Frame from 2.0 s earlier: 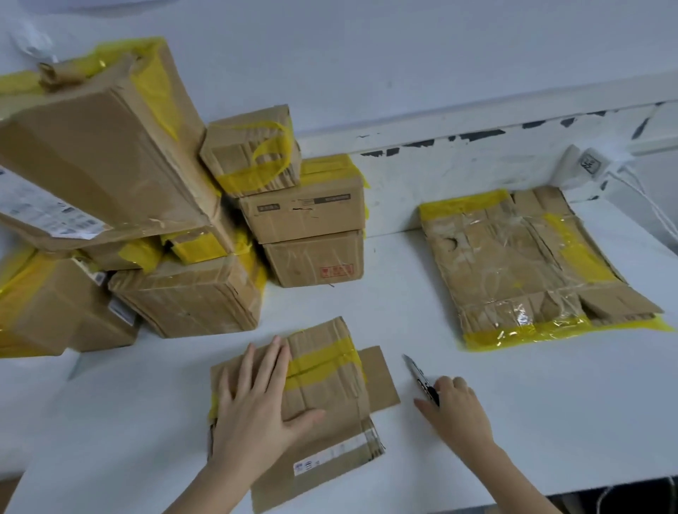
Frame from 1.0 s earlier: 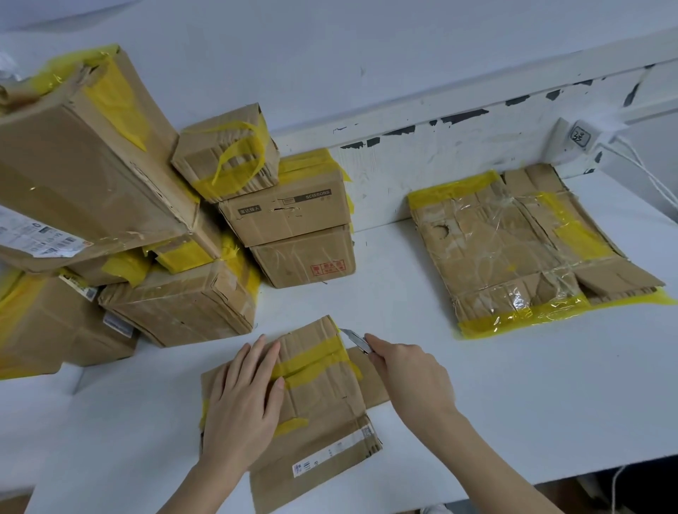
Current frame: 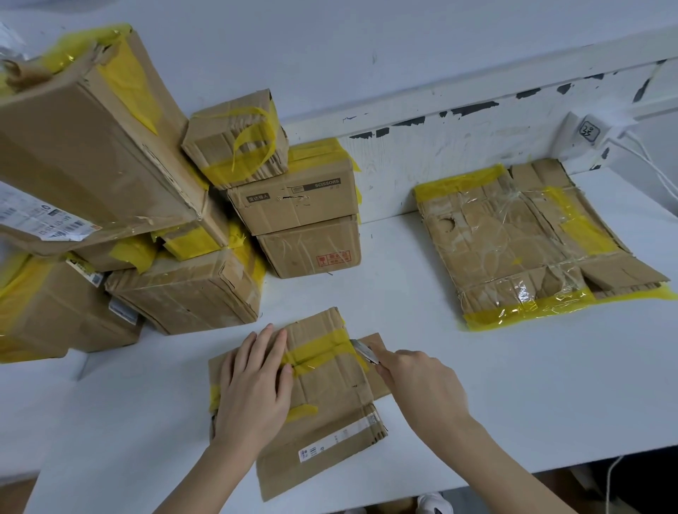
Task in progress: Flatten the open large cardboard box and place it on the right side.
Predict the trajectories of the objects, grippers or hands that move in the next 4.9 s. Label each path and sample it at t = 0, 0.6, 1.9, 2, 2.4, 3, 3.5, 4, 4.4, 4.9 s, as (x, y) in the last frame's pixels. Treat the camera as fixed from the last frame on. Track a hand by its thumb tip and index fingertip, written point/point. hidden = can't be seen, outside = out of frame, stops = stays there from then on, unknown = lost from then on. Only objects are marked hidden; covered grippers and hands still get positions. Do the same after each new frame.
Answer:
large cardboard box with narrow white label: (304, 397) (305, 396) (305, 394) (296, 394) (292, 389) (295, 388) (307, 383) (297, 388) (296, 387) (282, 390)
utility knife: (371, 355) (395, 366) (412, 395) stops
left hand: (285, 362)/(283, 328) (284, 361)/(283, 326) (272, 366)/(263, 332) (264, 374)/(254, 339) (291, 386)/(250, 343) (303, 368)/(253, 345) (305, 375)/(253, 345) (228, 392)/(238, 383) (298, 427)/(286, 389) (248, 475)/(228, 493)
right hand: (387, 357)/(372, 343) (400, 369)/(388, 348) (292, 362)/(324, 315) (281, 369)/(310, 311) (289, 364)/(304, 303) (303, 345)/(309, 306) (322, 328)/(329, 306) (323, 327)/(351, 278) (310, 331)/(288, 304) (304, 275)/(314, 273)

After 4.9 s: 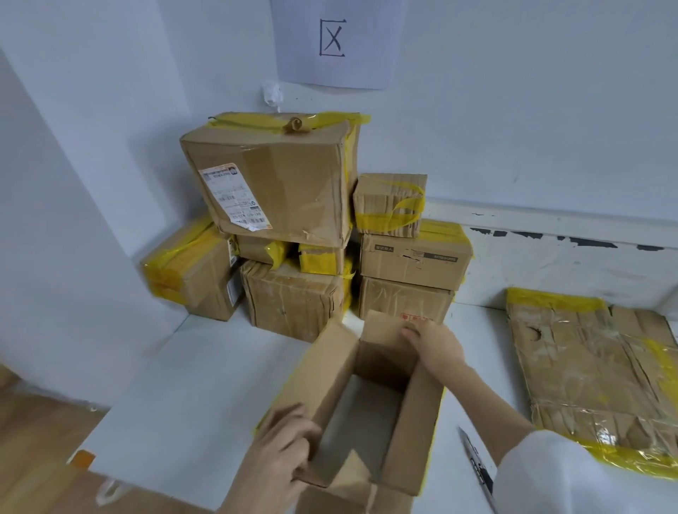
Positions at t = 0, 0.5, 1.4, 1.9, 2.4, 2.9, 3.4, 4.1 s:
large cardboard box with narrow white label: (360, 413) (356, 417) (352, 421) (353, 418) (355, 388) (505, 395) (612, 364) (603, 349)
left hand: (323, 471)/(301, 479) (365, 485)/(315, 477) (310, 468)/(289, 421) (303, 436)/(258, 422) (270, 373)/(279, 372) (413, 338)/(412, 353) (559, 346)/(542, 323) (550, 363)/(537, 329)
right hand: (403, 324)/(407, 326) (396, 319)/(400, 320) (432, 381)/(412, 353) (391, 392)/(396, 370) (404, 351)/(414, 340) (574, 387)/(622, 361) outside (618, 333)/(617, 349)

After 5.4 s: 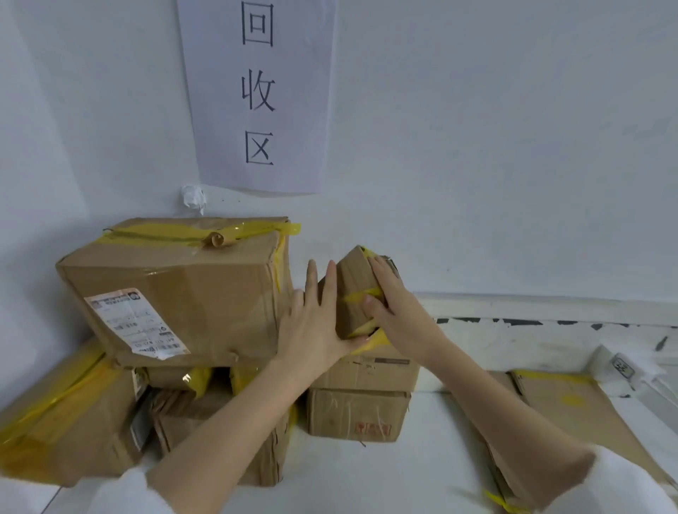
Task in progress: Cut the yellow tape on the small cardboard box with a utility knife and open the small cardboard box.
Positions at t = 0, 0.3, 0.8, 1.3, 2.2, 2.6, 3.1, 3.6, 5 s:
small cardboard box with yellow tape: (358, 291) (339, 453) outside outside outside outside outside outside outside
left hand: (374, 331)/(328, 252) (350, 498)/(313, 417) outside outside/(314, 471) outside outside outside outside outside
right hand: (363, 293)/(364, 253) (349, 478)/(367, 405) outside outside outside outside outside/(362, 506) outside outside

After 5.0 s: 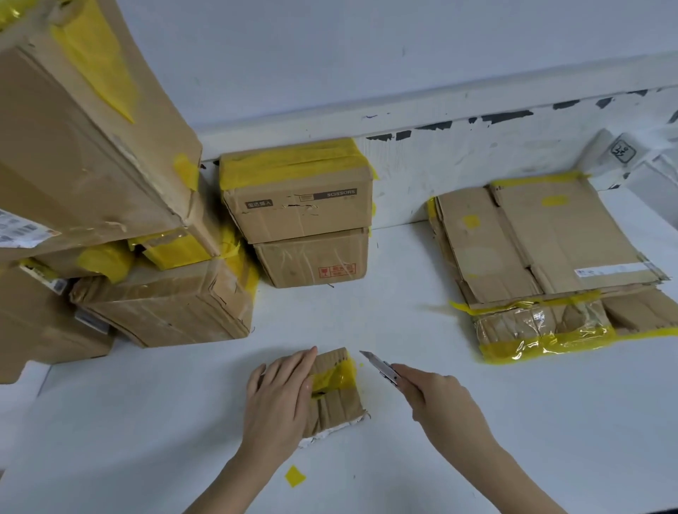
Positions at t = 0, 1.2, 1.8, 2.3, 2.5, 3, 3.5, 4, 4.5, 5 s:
utility knife: (391, 374) (386, 407) (411, 421) (357, 394) (337, 371) (372, 389) (359, 384) (377, 407) (402, 402) (340, 361)
small cardboard box with yellow tape: (323, 395) (325, 396) (321, 392) (315, 414) (311, 414) (310, 397) (310, 397) (311, 396) (306, 401) (302, 404)
left hand: (305, 375)/(316, 354) (304, 374)/(312, 351) (302, 367)/(306, 342) (302, 415)/(258, 360) (292, 422)/(302, 374) (293, 391)/(288, 368) (291, 385)/(282, 361) (292, 385)/(282, 357) (285, 390)/(285, 362) (257, 416)/(274, 393)
right hand: (398, 370)/(381, 369) (391, 407)/(378, 391) (411, 421)/(394, 411) (349, 403)/(360, 398) (334, 378)/(341, 371) (378, 385)/(392, 415) (362, 380)/(384, 405) (381, 407)/(400, 428) (387, 397)/(391, 406) (326, 385)/(329, 359)

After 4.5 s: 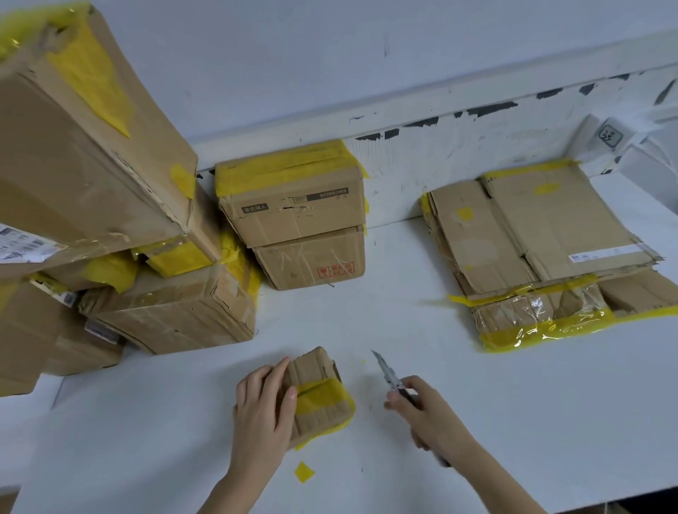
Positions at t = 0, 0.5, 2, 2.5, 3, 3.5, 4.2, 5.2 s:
utility knife: (403, 392) (347, 351) (326, 370) (322, 375) (339, 401) (391, 412) (436, 340) (399, 351)
small cardboard box with yellow tape: (310, 396) (307, 399) (331, 400) (328, 401) (337, 398) (341, 398) (292, 304) (336, 392)
left hand: (289, 386)/(289, 360) (263, 412)/(279, 390) (297, 387)/(297, 395) (296, 386)/(295, 396) (296, 386)/(294, 397) (292, 385)/(289, 397) (292, 290)/(249, 324) (322, 364)/(331, 316)
right hand: (390, 390)/(394, 398) (329, 380)/(331, 354) (370, 372)/(330, 353) (366, 378)/(331, 357) (383, 400)/(355, 412) (467, 450)/(444, 451) (440, 336)/(428, 321) (405, 354)/(387, 331)

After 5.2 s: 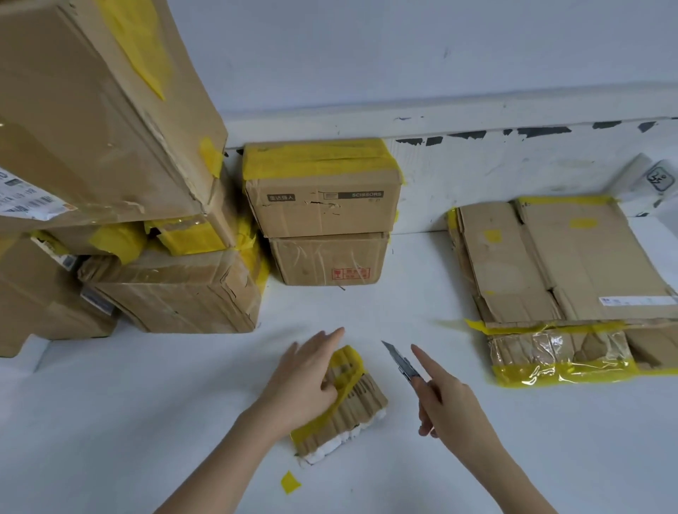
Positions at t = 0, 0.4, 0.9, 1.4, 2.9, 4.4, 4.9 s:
utility knife: (410, 372) (389, 367) (388, 382) (405, 414) (341, 369) (388, 425) (436, 390)
small cardboard box with yellow tape: (337, 405) (342, 406) (347, 408) (345, 411) (295, 404) (298, 407) (303, 439)
left hand: (325, 372)/(341, 323) (320, 372)/(325, 370) (321, 371)/(323, 381) (323, 374)/(322, 385) (273, 394)/(278, 373) (276, 389)/(276, 351) (286, 418)/(278, 422)
right hand: (415, 376)/(399, 347) (398, 356)/(383, 357) (397, 376)/(381, 371) (412, 409)/(392, 393) (351, 363)/(365, 388) (396, 422)/(401, 449) (430, 408)/(429, 363)

